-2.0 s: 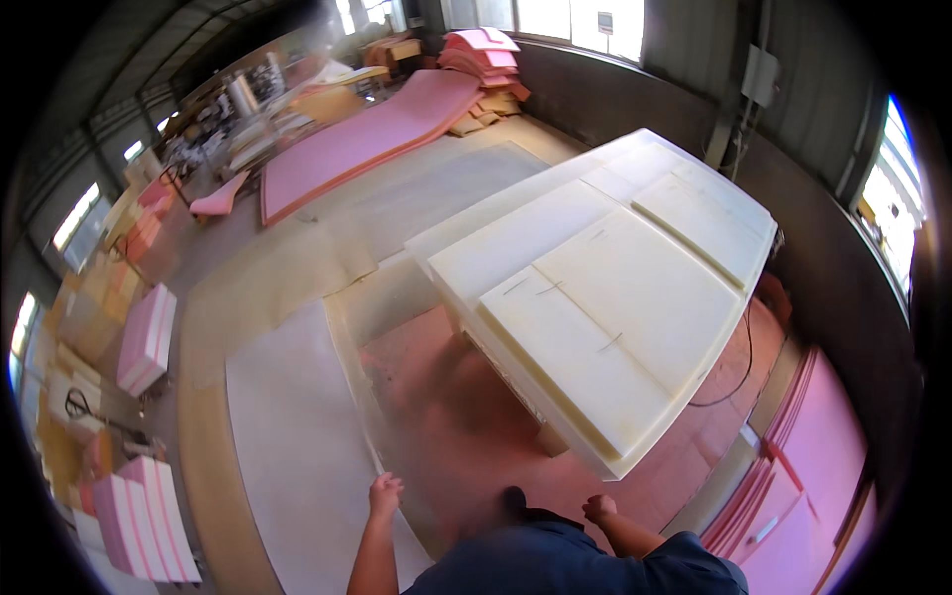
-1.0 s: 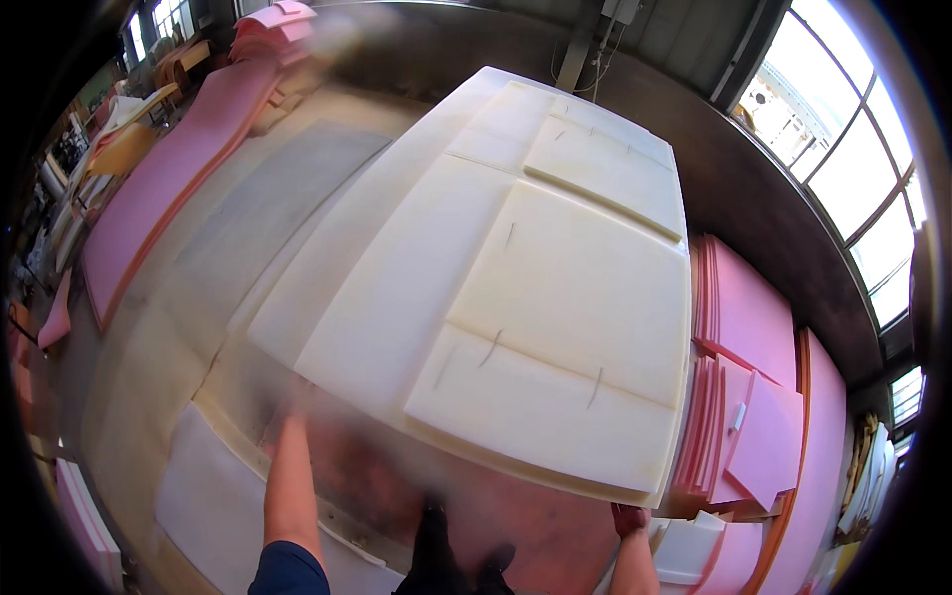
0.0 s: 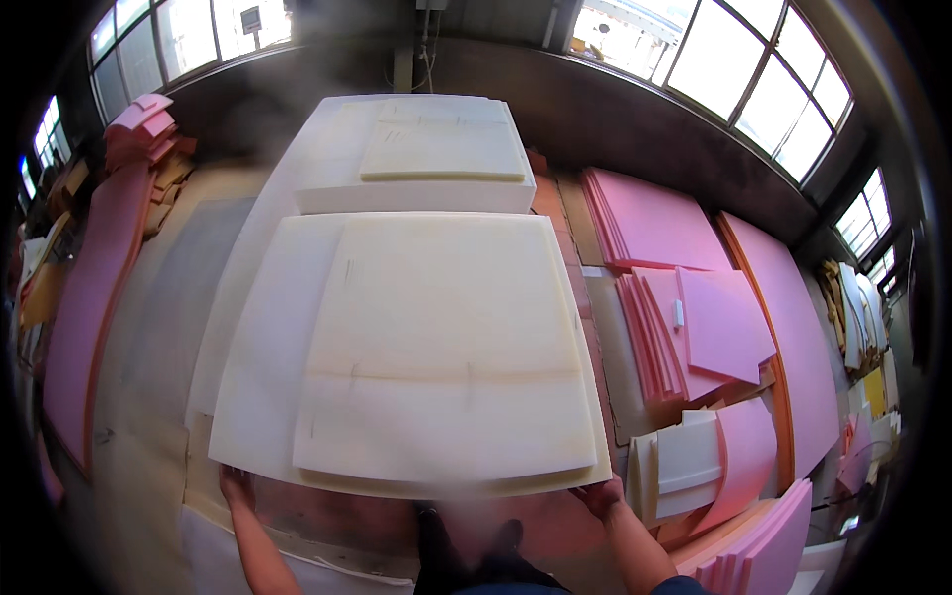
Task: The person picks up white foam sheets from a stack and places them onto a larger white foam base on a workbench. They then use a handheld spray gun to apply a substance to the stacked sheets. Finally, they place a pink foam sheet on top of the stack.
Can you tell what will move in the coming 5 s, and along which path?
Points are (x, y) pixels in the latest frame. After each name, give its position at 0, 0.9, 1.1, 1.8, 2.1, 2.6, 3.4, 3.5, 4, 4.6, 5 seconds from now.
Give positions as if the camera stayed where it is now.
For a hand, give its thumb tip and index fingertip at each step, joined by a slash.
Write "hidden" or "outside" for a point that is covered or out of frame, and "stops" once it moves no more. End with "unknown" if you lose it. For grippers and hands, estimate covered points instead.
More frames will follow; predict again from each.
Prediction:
pink foam sheet: (724, 323) (724, 323) (724, 323) (724, 323) (724, 323) (724, 323) (747, 303) (763, 287) (850, 242) (750, 216) (717, 215)
white foam block with layered sheets: (419, 342) (396, 302) stops
left hand: (219, 461)/(224, 448) (607, 526)/(607, 511) unknown
right hand: (598, 465)/(581, 458) (617, 528)/(606, 536) (648, 557)/(639, 557) (667, 492)/(660, 502) (687, 430)/(681, 437) (682, 379)/(679, 386) (762, 312)/(760, 314) (791, 293)/(789, 294) (839, 337)/(838, 356) (799, 316)/(803, 316) (786, 212)/(789, 209)

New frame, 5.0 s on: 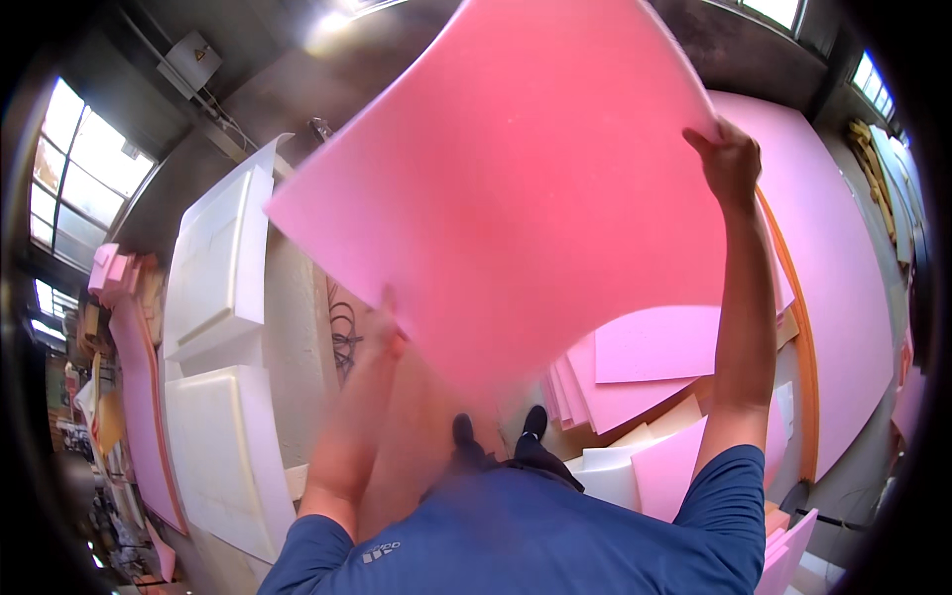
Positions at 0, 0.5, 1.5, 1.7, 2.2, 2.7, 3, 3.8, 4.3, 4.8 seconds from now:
pink foam sheet: (513, 193) (559, 211) (47, 346) hidden hidden hidden hidden hidden (121, 556) (127, 499)
left hand: (394, 282)/(402, 275) (574, 111)/(570, 33) unknown
right hand: (689, 132)/(702, 120) (592, 84)/(582, 58) (402, 101)/(401, 93) (135, 220)/(144, 206) (90, 522)/(90, 516) unknown

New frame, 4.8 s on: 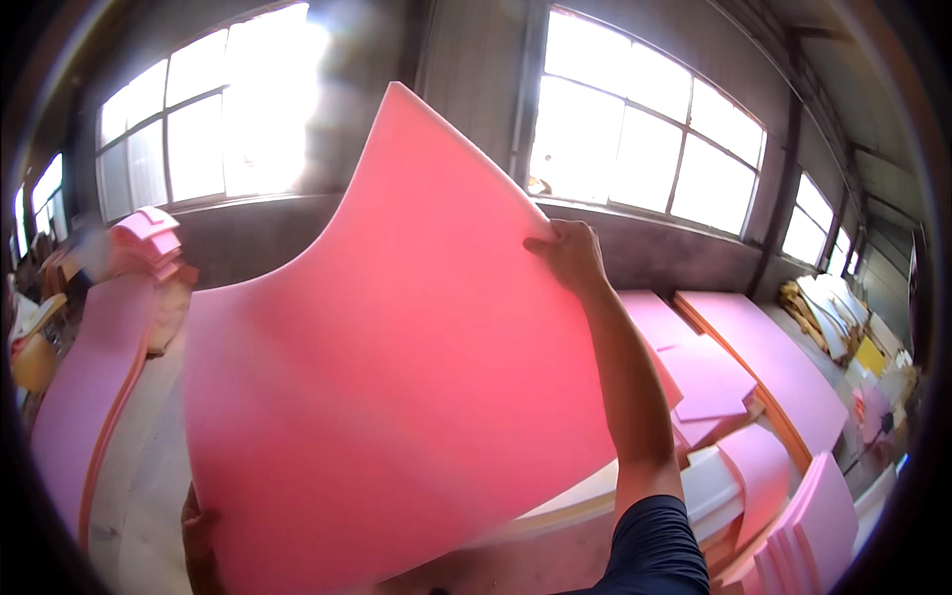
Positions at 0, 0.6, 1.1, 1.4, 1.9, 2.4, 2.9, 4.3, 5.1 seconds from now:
pink foam sheet: (394, 372) (418, 376) (433, 375) (438, 374) (432, 369) (429, 368) (430, 370) (426, 375) (416, 377)
left hand: (212, 504)/(212, 462) (300, 437)/(313, 404) (348, 452)/(355, 417) (358, 458)/(363, 423) (362, 454)/(365, 422) (358, 454)/(361, 421) (355, 454)/(359, 421) (355, 460)/(361, 429) (361, 467)/(366, 446)
right hand: (526, 242)/(535, 241) (614, 270)/(630, 267) (580, 277)/(594, 270) (573, 268)/(587, 261) (552, 260)/(566, 250) (550, 260)/(564, 252) (555, 261)/(568, 252) (543, 260)/(556, 253) (519, 249)/(532, 240)

